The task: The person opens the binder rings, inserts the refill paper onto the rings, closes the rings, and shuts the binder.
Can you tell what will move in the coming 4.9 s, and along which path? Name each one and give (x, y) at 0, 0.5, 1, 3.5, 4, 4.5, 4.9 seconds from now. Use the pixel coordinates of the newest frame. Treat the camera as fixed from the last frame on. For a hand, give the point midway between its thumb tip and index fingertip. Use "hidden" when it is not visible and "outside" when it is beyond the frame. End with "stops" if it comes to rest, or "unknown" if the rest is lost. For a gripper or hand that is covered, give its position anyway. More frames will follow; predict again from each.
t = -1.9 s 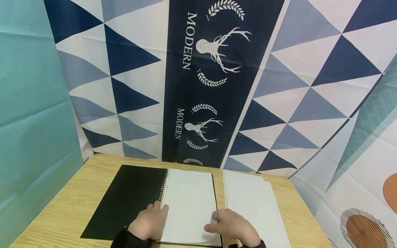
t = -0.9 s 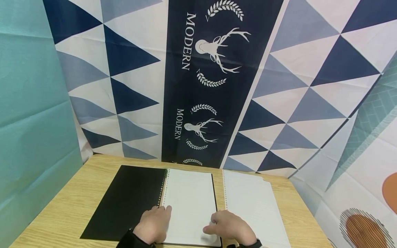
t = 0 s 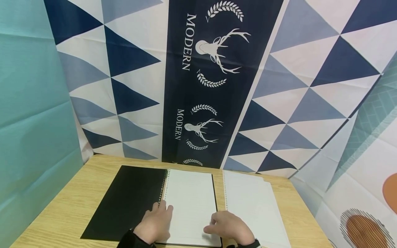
white punched refill sheet: (254, 210) (254, 210) (254, 210) (253, 209) (255, 207) (265, 205) (263, 198)
left hand: (175, 223) (183, 224) (186, 225) unknown
right hand: (215, 231) (203, 226) (199, 227) (284, 225) (290, 218) (302, 216) (298, 207)

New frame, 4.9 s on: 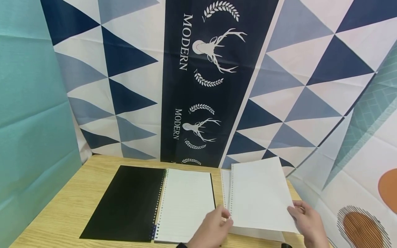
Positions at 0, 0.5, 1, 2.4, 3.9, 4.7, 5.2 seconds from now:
white punched refill sheet: (261, 196) (226, 188) (203, 191) (190, 197) (190, 197) (193, 196) (189, 200)
left hand: (239, 219) (204, 191) (185, 192) (172, 190) (171, 192) (173, 184) (173, 198)
right hand: (296, 205) (261, 192) (231, 189) (220, 192) (220, 200) (223, 192) (219, 202)

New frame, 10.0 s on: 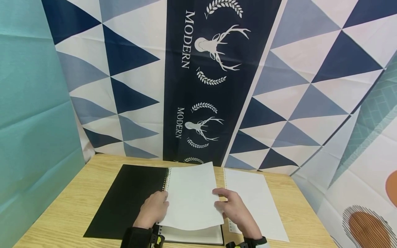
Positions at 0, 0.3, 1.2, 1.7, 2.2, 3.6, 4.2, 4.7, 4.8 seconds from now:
left hand: (174, 201) (175, 200) (171, 208) (167, 218) stops

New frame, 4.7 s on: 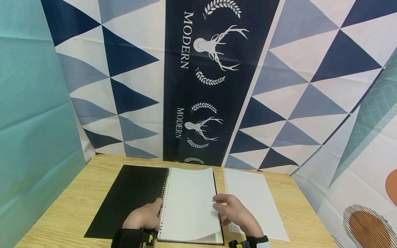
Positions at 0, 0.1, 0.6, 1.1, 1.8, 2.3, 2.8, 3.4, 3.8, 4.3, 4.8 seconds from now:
right hand: (220, 203) (220, 203) (221, 203) (218, 207) (220, 212) (221, 213) (222, 216) (217, 211) (214, 215) stops

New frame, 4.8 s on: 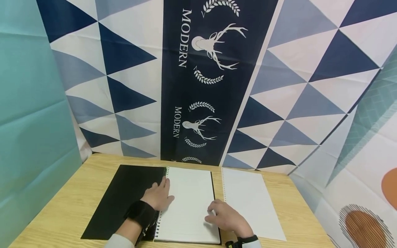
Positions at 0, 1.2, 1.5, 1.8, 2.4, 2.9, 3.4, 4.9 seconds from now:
left hand: (177, 188) (171, 206) (169, 210) (167, 211) (168, 214) (168, 214) (168, 214) (168, 218)

